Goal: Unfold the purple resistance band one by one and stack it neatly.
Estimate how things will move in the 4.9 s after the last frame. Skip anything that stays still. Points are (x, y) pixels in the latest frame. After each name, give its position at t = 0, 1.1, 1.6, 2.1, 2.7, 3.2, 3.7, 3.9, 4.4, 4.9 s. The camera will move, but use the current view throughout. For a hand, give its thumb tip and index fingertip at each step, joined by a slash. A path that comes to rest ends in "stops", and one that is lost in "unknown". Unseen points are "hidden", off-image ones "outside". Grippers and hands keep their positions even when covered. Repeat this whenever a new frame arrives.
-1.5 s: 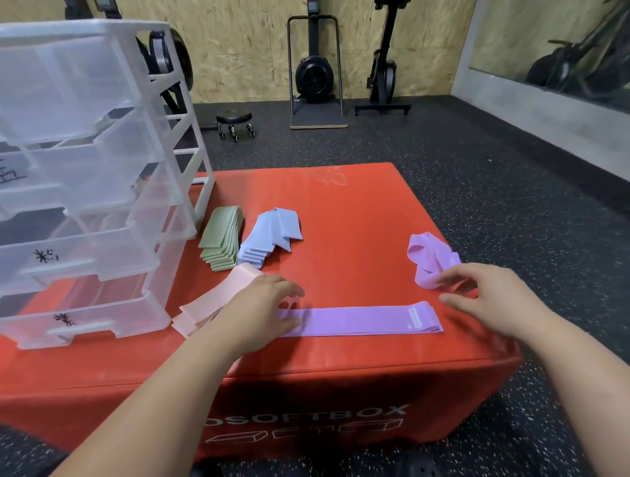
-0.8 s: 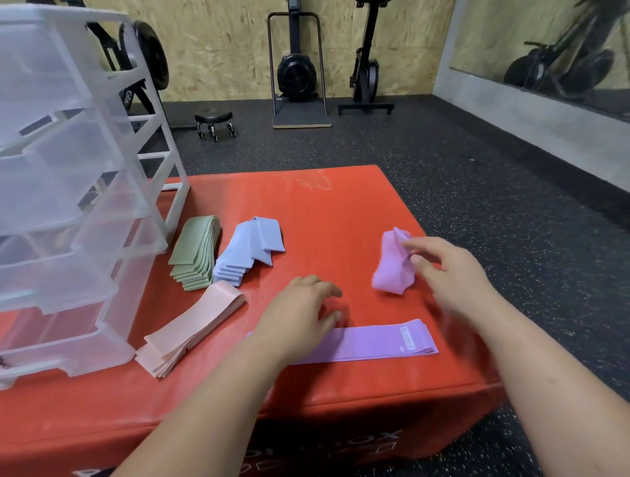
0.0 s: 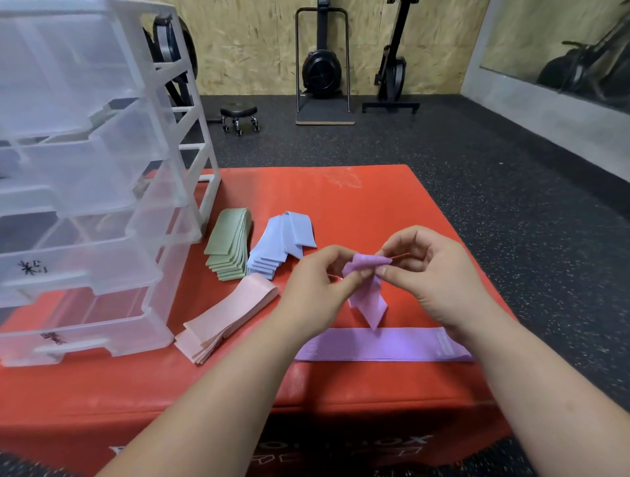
purple resistance band: (368, 287) (353, 298) (368, 280) (384, 269) (366, 270) (395, 244) (408, 245) (390, 252) (386, 265) (356, 305)
left hand: (361, 269)/(363, 265) (330, 262)/(337, 261) (327, 254)/(330, 254) (344, 254)/(344, 238) (375, 261)/(369, 252) (357, 277)/(342, 285) (365, 249)/(365, 231) (376, 259)/(377, 252) (356, 261)/(348, 260) (345, 279)/(346, 262)
right hand: (380, 273)/(386, 254) (348, 289)/(350, 268) (387, 248)/(379, 245) (403, 247)/(408, 219) (391, 244)/(385, 215) (446, 214)/(444, 197) (425, 219)/(421, 210) (405, 227)/(402, 217) (402, 243)/(412, 221) (350, 293)/(339, 251)

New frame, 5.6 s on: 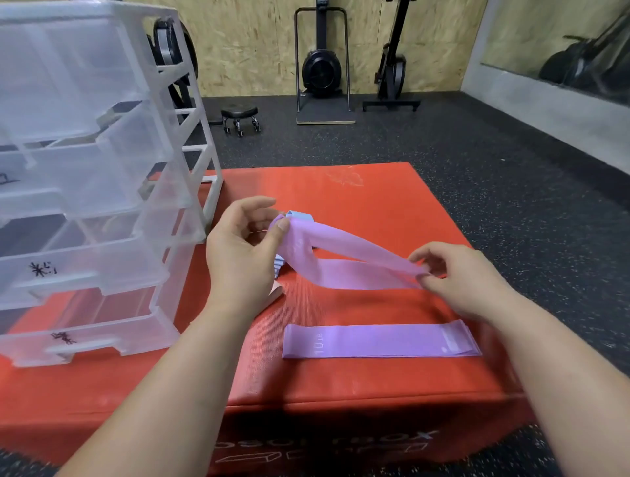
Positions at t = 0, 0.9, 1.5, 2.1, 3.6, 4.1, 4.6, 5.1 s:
purple resistance band: (345, 258) (378, 284) (377, 291) (390, 298) (388, 338) hidden hidden hidden
left hand: (283, 223)/(273, 205) (320, 263)/(320, 246) (310, 266)/(309, 255) (301, 276)/(298, 279) (323, 352)/(323, 308) (315, 355)/(320, 318) (319, 358)/(320, 333) (319, 359)/(318, 332)
right hand: (419, 281)/(410, 267) (438, 291)/(442, 277) (446, 295)/(453, 291) (478, 310)/(465, 284) (470, 366)/(446, 320) (470, 361)/(452, 328) (458, 345)/(458, 310) (474, 350)/(472, 345)

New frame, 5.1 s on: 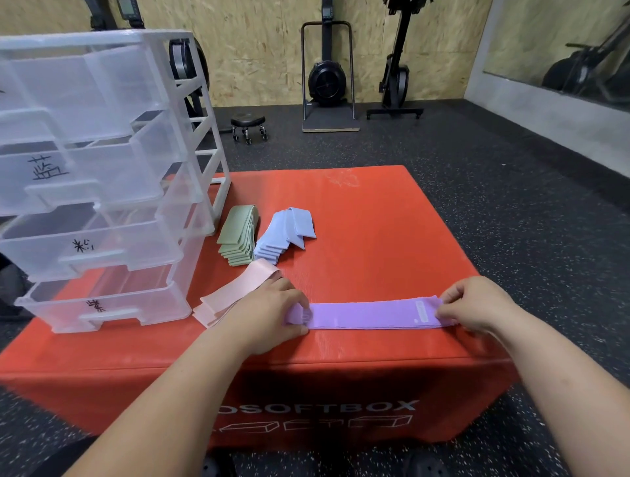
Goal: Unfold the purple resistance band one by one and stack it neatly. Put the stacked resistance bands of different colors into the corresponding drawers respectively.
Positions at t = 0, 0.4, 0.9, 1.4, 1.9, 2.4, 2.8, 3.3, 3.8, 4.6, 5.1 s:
stack of purple resistance bands: (367, 315) (373, 313) (363, 312) (363, 313) (356, 305) (315, 305) (315, 313) (324, 314) (333, 312) (316, 302) (301, 313)
left hand: (310, 329)/(310, 306) (371, 288)/(369, 283) (364, 292)/(361, 279) (371, 287)/(367, 279) (350, 283)/(356, 265) (272, 283)/(277, 276) (268, 299)/(276, 272) (275, 306)/(282, 293) (314, 324)/(311, 303) (310, 329)/(293, 311) (252, 320)/(246, 292)
right hand: (446, 322)/(444, 319) (395, 293)/(394, 279) (374, 314)/(375, 267) (377, 300)/(374, 273) (358, 331)/(361, 264) (341, 330)/(336, 272) (339, 330)/(329, 280) (348, 327)/(337, 309) (345, 318)/(335, 300) (327, 295)/(317, 288) (312, 290)/(306, 276)

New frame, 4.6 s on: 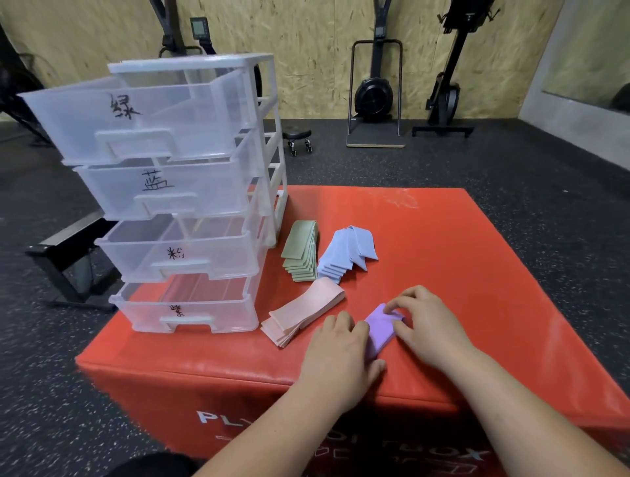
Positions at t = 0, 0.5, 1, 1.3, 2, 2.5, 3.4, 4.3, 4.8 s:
stack of purple resistance bands: (380, 329) (366, 338) (377, 324) stops
stack of green resistance bands: (300, 250) (300, 250) (300, 250) (306, 242) (307, 244) (317, 180) (195, 110) (162, 131) (177, 114)
clear plastic drawer labeled 绿 (green): (138, 118) (138, 118) (138, 118) (138, 118) (138, 118) (138, 118) (138, 118) (138, 118) (168, 108)
left hand: (383, 360)/(362, 337) (329, 345)/(321, 314) (316, 243)/(301, 230) (296, 245)/(293, 243) (299, 248)/(295, 241) (309, 184)/(296, 173) (98, 47)/(76, 52) (107, 135)/(75, 130) (138, 115)/(106, 115)
right hand: (396, 324)/(386, 315) (386, 319)/(379, 302) (334, 236)/(333, 220) (314, 223)/(321, 209) (307, 235)/(308, 218) (323, 177)/(324, 154) (167, 72)/(152, 71) (159, 115)/(173, 128) (187, 61)/(178, 61)

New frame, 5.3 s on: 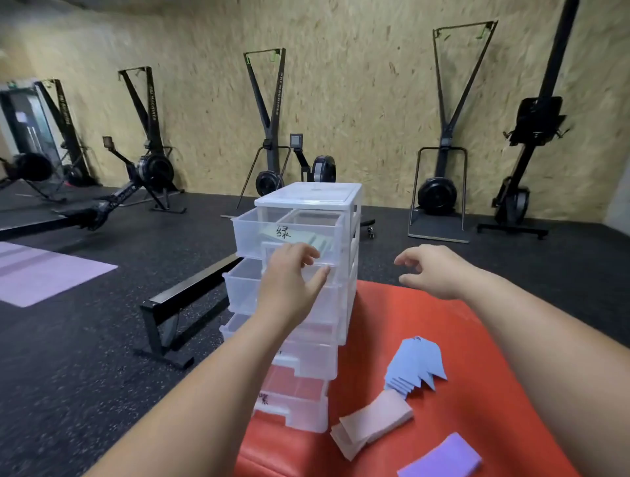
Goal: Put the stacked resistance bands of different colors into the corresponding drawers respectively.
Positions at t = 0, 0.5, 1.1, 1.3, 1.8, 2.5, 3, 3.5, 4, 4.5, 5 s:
stack of blue resistance bands: (414, 365) (414, 365) (413, 364) (409, 369) (403, 367) (405, 357) (419, 320) (347, 310) (295, 267) (301, 263) (284, 291)
clear plastic drawer labeled 蓝 (blue): (258, 289) (258, 289) (258, 289) (258, 289) (258, 289) (258, 289) (258, 289) (258, 289) (277, 294) (285, 289) (282, 290)
left hand: (326, 267)/(317, 260) (406, 352)/(402, 331) (405, 366)/(399, 345) (404, 371)/(398, 354) (399, 340)/(384, 358) (400, 355)/(386, 337) (406, 299)/(402, 284) (330, 294)/(332, 288) (259, 306)/(242, 289) (262, 298)/(241, 290) (270, 301)/(245, 293)
right hand: (400, 281)/(395, 266) (457, 367)/(452, 345) (427, 357)/(427, 338) (422, 354)/(416, 344) (412, 365)/(420, 346) (413, 345)/(415, 331) (426, 292)/(419, 275) (347, 290)/(340, 282) (287, 256)/(283, 257) (296, 262)/(296, 255) (285, 284)/(282, 288)

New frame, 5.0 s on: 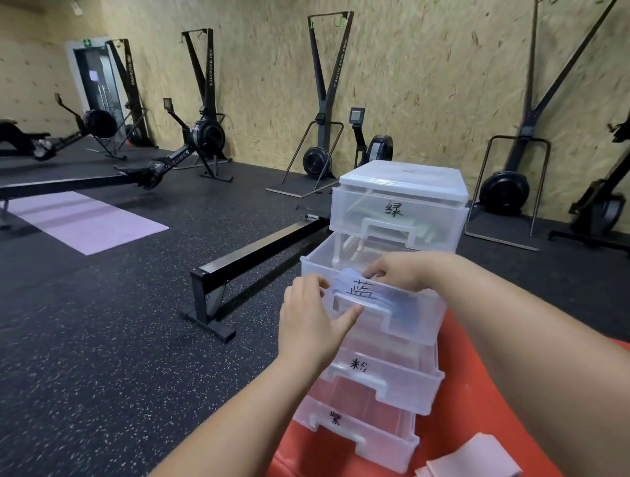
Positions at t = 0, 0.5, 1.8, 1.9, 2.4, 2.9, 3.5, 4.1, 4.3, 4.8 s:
stack of blue resistance bands: (369, 293) (390, 283) stops
stack of pink resistance bands: (472, 459) (472, 459) (480, 463) (480, 461) (472, 460) (484, 451) (461, 408) (402, 332) (385, 327) (361, 347)
clear plastic drawer labeled 蓝 (blue): (372, 293) (376, 286) (380, 274) stops
clear plastic drawer labeled 粉 (pink): (374, 368) (374, 368) (374, 368) (374, 368) (374, 368) (374, 368) (374, 368) (366, 356) stops
left hand: (359, 306)/(327, 290) (367, 297)/(335, 284) outside/(470, 467) outside/(469, 460) outside/(456, 467) (483, 470)/(456, 418) (473, 402)/(462, 395) (348, 393)/(329, 372) (350, 394)/(328, 368) (367, 386)/(327, 364)
right hand: (373, 285)/(366, 288) (388, 268)/(385, 266) outside/(530, 450) (509, 472)/(524, 448) (482, 461)/(500, 457) (510, 472)/(513, 452) (493, 416)/(486, 394) (394, 320)/(389, 301) (381, 318)/(373, 304) (365, 342)/(358, 324)

